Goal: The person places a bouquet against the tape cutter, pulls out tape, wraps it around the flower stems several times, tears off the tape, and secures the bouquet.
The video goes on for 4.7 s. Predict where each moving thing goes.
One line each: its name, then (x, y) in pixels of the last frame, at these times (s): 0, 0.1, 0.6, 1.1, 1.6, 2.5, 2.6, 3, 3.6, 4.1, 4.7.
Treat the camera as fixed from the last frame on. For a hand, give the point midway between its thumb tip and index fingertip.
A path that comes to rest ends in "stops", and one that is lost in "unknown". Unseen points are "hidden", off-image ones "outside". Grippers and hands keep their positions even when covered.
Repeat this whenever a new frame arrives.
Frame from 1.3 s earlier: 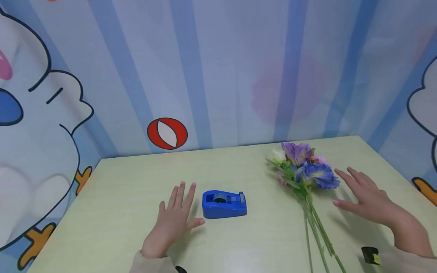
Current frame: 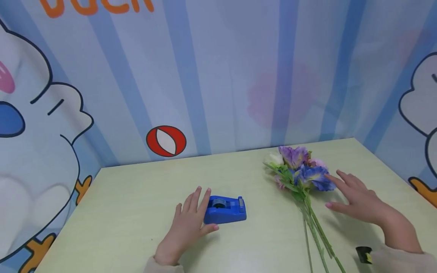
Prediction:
left hand: (214, 202) (216, 202) (228, 202) (238, 203) (245, 204) (260, 211) (262, 211) (266, 211) (274, 218) (284, 225) (293, 213)
right hand: (316, 184) (316, 184) (314, 182) (310, 189) (308, 192) (306, 194) (307, 194) (309, 194) (308, 195) stops

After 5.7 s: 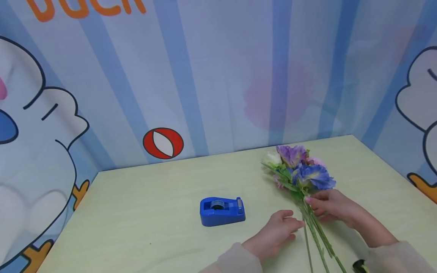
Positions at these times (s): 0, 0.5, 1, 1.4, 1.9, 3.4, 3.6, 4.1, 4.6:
artificial flower bouquet: (300, 189) (300, 189) (301, 189) (300, 188) (299, 188) (289, 187) (288, 185) (284, 184) (281, 183)
left hand: (293, 212) (296, 216) (300, 216) (305, 216) (313, 223) (303, 221) (302, 221) (300, 219) (297, 218)
right hand: (301, 193) (299, 195) (295, 197) (292, 198) (289, 197) (279, 193) (278, 192) (275, 191) (273, 190)

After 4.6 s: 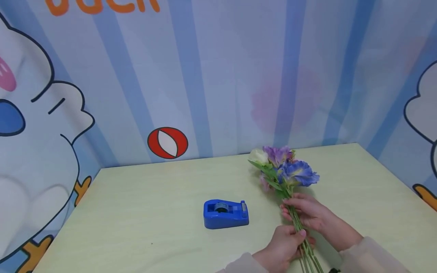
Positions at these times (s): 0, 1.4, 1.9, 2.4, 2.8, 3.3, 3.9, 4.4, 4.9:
artificial flower bouquet: (285, 188) (277, 188) (273, 188) (268, 187) (265, 187) (262, 187) stops
left hand: (301, 224) (293, 225) (289, 224) (284, 222) (280, 222) (276, 223) (273, 222) (270, 220) (268, 217)
right hand: (277, 195) (269, 195) (266, 194) (261, 193) (258, 193) (255, 194) stops

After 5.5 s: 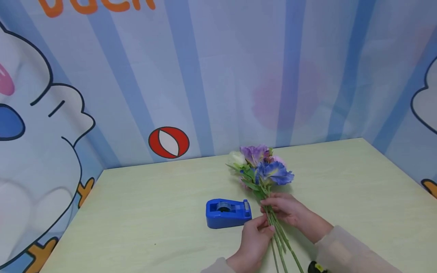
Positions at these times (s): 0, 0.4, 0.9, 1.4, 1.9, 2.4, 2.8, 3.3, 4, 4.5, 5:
left hand: (268, 213) (266, 213) (265, 214) (264, 213) (252, 206) (241, 204) (229, 202) (218, 201) (213, 201) (212, 201) unknown
right hand: (258, 196) (263, 196) (264, 196) (264, 196) (265, 194) (266, 194) (266, 193) (267, 191) (265, 189) (261, 188) (254, 190)

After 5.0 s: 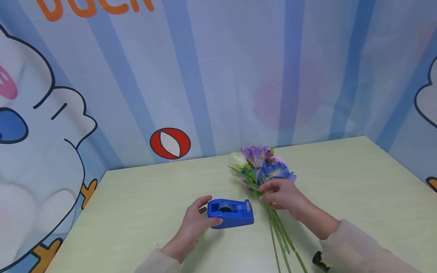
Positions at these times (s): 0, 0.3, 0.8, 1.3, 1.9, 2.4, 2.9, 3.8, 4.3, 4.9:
right hand: (256, 191) (251, 193) (245, 196) (241, 197) (236, 199) stops

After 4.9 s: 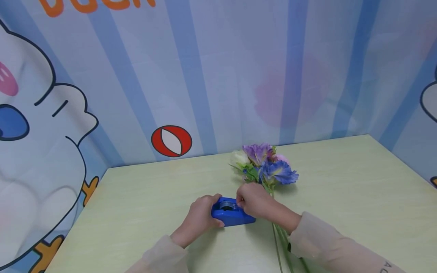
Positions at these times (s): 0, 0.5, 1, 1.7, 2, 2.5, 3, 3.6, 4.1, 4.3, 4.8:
right hand: (238, 199) (235, 199) (237, 200) (238, 199) (239, 199) (241, 198) (250, 197) (255, 195) (258, 196) (261, 196) (268, 194)

